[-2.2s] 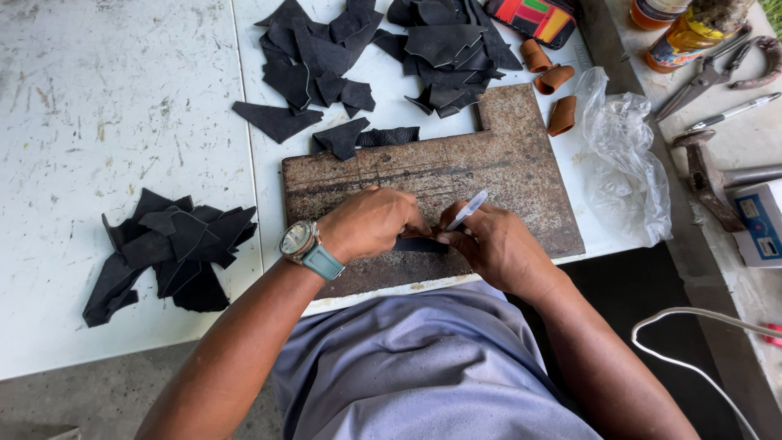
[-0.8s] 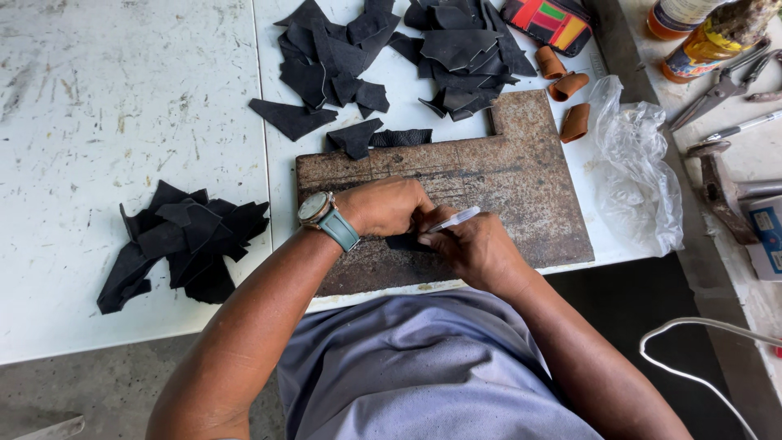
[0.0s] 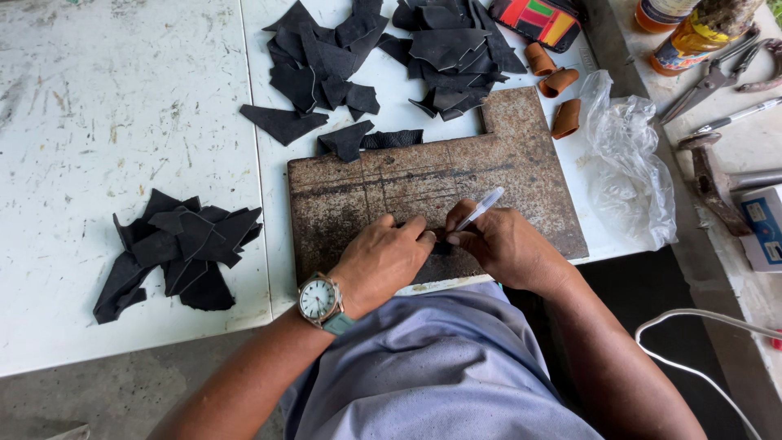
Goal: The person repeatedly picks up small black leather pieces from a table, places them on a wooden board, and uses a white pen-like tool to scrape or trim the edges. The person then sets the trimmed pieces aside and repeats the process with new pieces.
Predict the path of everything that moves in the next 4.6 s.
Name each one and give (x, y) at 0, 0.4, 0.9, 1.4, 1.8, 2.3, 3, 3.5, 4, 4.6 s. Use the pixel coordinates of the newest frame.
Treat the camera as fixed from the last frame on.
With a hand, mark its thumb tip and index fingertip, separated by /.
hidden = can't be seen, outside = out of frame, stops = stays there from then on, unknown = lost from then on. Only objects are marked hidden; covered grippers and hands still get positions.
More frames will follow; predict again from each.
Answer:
white pen: (478, 210) (480, 201) (413, 195) (419, 185) (433, 180) (460, 190) (420, 232) (536, 146) (548, 149) (540, 147)
small brown template strip: hidden hidden hidden hidden (418, 238) (415, 236) (465, 189) (501, 155) (504, 170) (497, 170)
oblong black leather piece: (439, 243) (437, 241) (400, 243) (401, 243) (405, 244) (411, 244) (429, 248) (423, 224) (412, 235) hidden
left hand: (420, 251)/(419, 245) (416, 256)/(416, 246) (446, 286)/(440, 272) (442, 281)/(434, 255) (439, 273)/(433, 241) (432, 270)/(426, 243) (415, 254)/(403, 220) (397, 230)/(392, 223) (379, 232)/(383, 228) (270, 158)/(250, 133)
right hand: (452, 237)/(454, 228) (452, 225)/(453, 217) (403, 230)/(402, 218) (405, 221)/(407, 211) (422, 218)/(421, 207) (444, 224)/(445, 212) (446, 249)/(451, 233) (504, 175)/(502, 176) (518, 185)/(513, 173) (512, 184)/(505, 174)

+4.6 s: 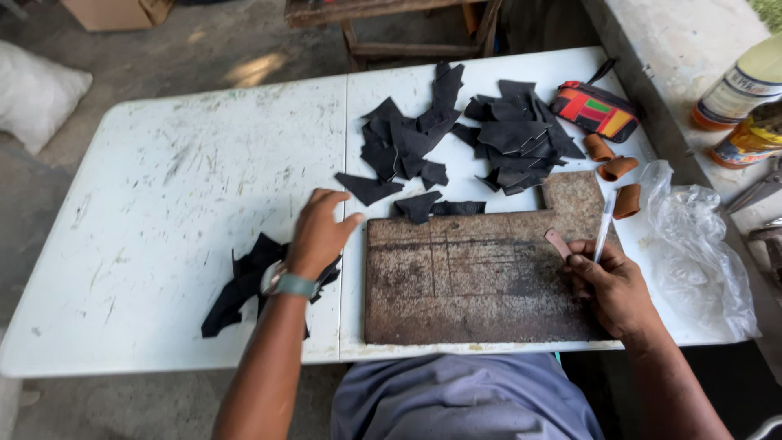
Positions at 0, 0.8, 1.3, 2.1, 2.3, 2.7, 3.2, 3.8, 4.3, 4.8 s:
white pen: (604, 226) (606, 227) (606, 228) (598, 234) (553, 270) (518, 274) (487, 322) (549, 235) (581, 240) (539, 241)
small brown template strip: (560, 244) (560, 245) (561, 246) (557, 252) (524, 291) (484, 282) (505, 267) (526, 252) (552, 253) (518, 269)
triangular black leather piece: (369, 188) (377, 206) (414, 246) (435, 258) (443, 261) (465, 285) (476, 297) (493, 271) (484, 263) (514, 264)
left hand: (360, 215)/(348, 195) (350, 203)/(354, 194) (390, 231)/(392, 229) (416, 261)/(410, 260) (423, 258)/(419, 251) (460, 266)/(472, 257) (473, 290)/(490, 275) (456, 277)/(453, 275) (450, 256)/(466, 236) (478, 281)/(484, 257)
right hand: (575, 259)/(568, 249) (578, 260)/(570, 250) (579, 261)/(570, 252) (569, 265)/(560, 254) (535, 292)/(527, 287) (484, 302)/(482, 295) (498, 316)/(491, 307) (540, 261)/(540, 263) (568, 266)/(563, 260) (528, 270)/(520, 265)

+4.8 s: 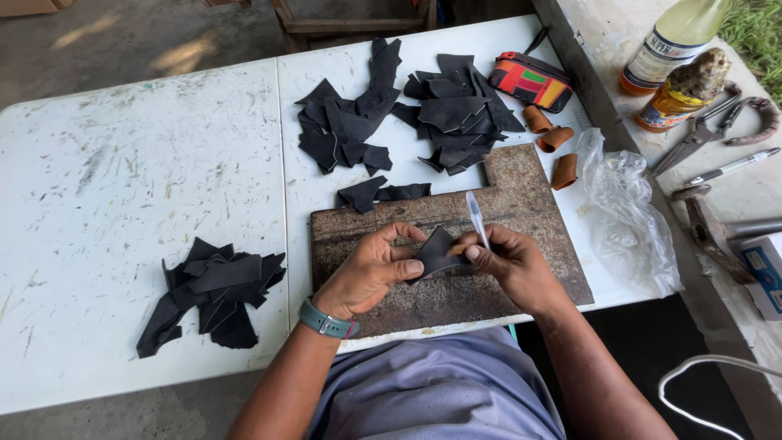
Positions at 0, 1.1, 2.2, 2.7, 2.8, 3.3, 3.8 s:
white pen: (477, 220) (463, 220) (522, 203) stops
small brown template strip: (458, 249) hidden (493, 213) (495, 216) (493, 217) (491, 217) (494, 227)
triangular black leather piece: (436, 252) (442, 251) (436, 270) (254, 162) (238, 178) stops
small black leather scrap: (319, 149) (319, 149) (319, 149) (319, 149) (319, 149) (292, 146) (244, 163)
left hand: (417, 267)/(422, 242) (436, 262)/(438, 247) (428, 283)/(421, 270) (271, 179)/(266, 169) (305, 173)/(283, 155) (281, 152)/(283, 145) (334, 161)/(321, 147)
right hand: (467, 250)/(460, 245) (467, 234)/(474, 230) (501, 231)/(500, 221) (505, 232)/(499, 221) (502, 233)/(496, 222) (500, 232)/(493, 222) (496, 236)/(489, 230)

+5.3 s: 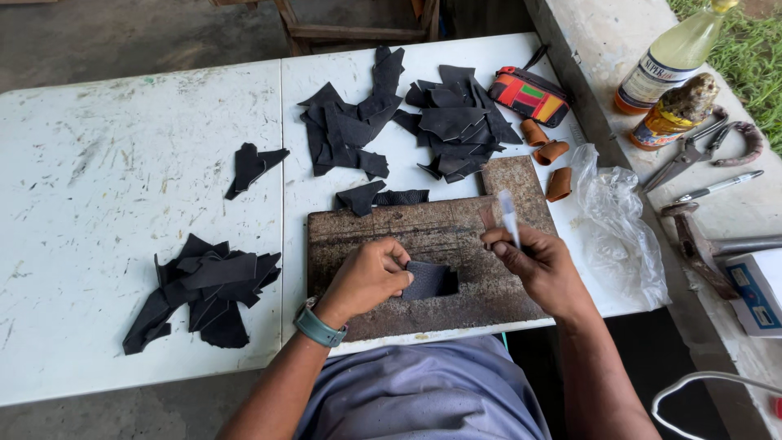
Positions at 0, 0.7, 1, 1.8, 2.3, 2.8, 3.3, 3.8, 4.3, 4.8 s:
white pen: (510, 220) (417, 273) (423, 260) (430, 256) (434, 254) (434, 256) (431, 259) (430, 259) (475, 208) (400, 261)
small brown template strip: (491, 237) (417, 287) (420, 286) (419, 291) (423, 292) (425, 293) (424, 295) (426, 293) (421, 293) hidden
rectangular black leather piece: (426, 280) (422, 284) (425, 277) (422, 278) (425, 278) (425, 279) (425, 280) (429, 278) (424, 280) (412, 303)
left hand: (411, 275)/(406, 265) (396, 283)/(405, 268) (422, 295)/(420, 282) (407, 292)/(406, 285) (409, 295)/(411, 287) (411, 296)/(413, 289) (410, 297)/(413, 288) (411, 299)/(424, 285) (445, 331)/(428, 299) (449, 346)/(438, 328)
right hand: (488, 250)/(479, 235) (433, 287)/(434, 279) (435, 291)/(434, 281) (437, 290)/(438, 283) (440, 288)/(440, 283) (442, 290)/(442, 284) (442, 291)/(442, 285) (443, 290)/(442, 281) (456, 240)/(443, 243) (394, 292)/(397, 284)

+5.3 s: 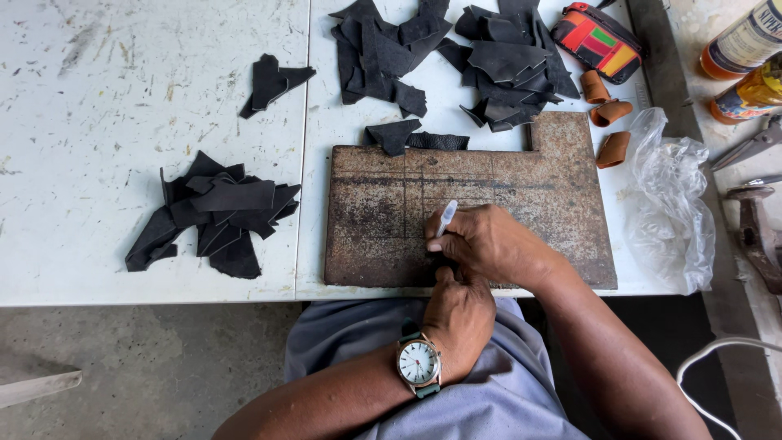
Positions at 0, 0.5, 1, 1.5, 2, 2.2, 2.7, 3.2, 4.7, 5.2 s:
white pen: (445, 220) (443, 223) (450, 219) (475, 214) (461, 215) (448, 217) (466, 210) (463, 216) (509, 230) (520, 229)
small brown template strip: hidden hidden hidden (453, 257) (450, 254) (451, 255) (455, 258) (449, 255) (473, 251) (467, 257)
rectangular black leather piece: (437, 259) (439, 263) (438, 259) (439, 244) (444, 240) (437, 254) (439, 256) (442, 239) (466, 236) (468, 237)
left hand: (473, 311)/(465, 295) (473, 310)/(467, 299) (473, 310)/(465, 300) (471, 298)/(463, 267) (468, 296)/(461, 264) (470, 298)/(464, 265) (470, 299)/(462, 274) (466, 298)/(461, 266) (450, 256)/(470, 253) (440, 251)/(469, 254)
right hand: (433, 246)/(437, 237) (434, 252)/(440, 245) (435, 246)/(440, 237) (453, 242)/(457, 236) (465, 241)/(464, 220) (444, 247)/(448, 238) (446, 241)/(450, 238) (462, 243)/(468, 233) (489, 247)/(486, 236) (491, 254)/(490, 241)

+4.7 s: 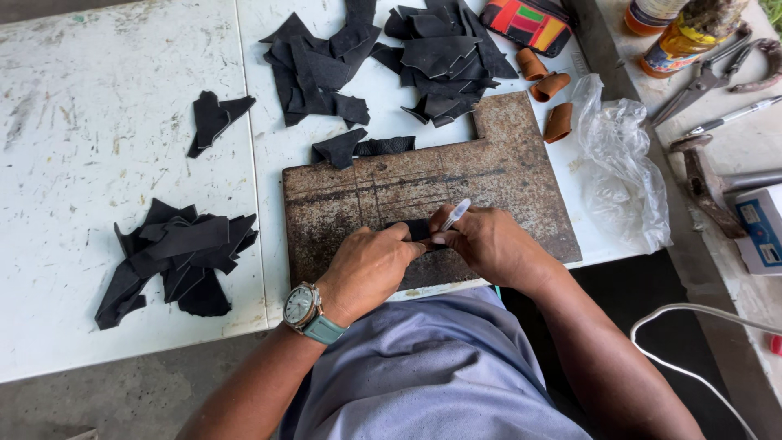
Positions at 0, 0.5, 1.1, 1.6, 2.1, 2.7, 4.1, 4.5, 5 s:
white pen: (453, 216) (463, 214) (439, 238) (455, 222) (434, 238) (458, 221) (400, 222) (398, 215) (446, 203)
small brown template strip: (426, 243) (422, 250) (417, 251) (413, 253) (413, 251) (414, 250) hidden hidden (406, 250)
rectangular black leather piece: (417, 230) (419, 230) (423, 225) (419, 229) (424, 225) (420, 230) (404, 267) (400, 260) (408, 236)
left hand: (404, 253)/(424, 246) (394, 249)/(424, 246) (399, 251)/(415, 243) (400, 251)/(421, 243) (400, 250)/(415, 246) (397, 248)/(420, 242) (432, 307)/(427, 296) (431, 305)/(425, 293) (420, 287)/(412, 267)
right hand: (437, 237)/(433, 227) (440, 244)/(438, 231) (410, 259)/(409, 247) (433, 246)/(430, 237) (418, 259)/(416, 250) (433, 247)/(433, 237) (388, 255)/(388, 244) (384, 249)/(387, 239) (429, 231)/(430, 224)

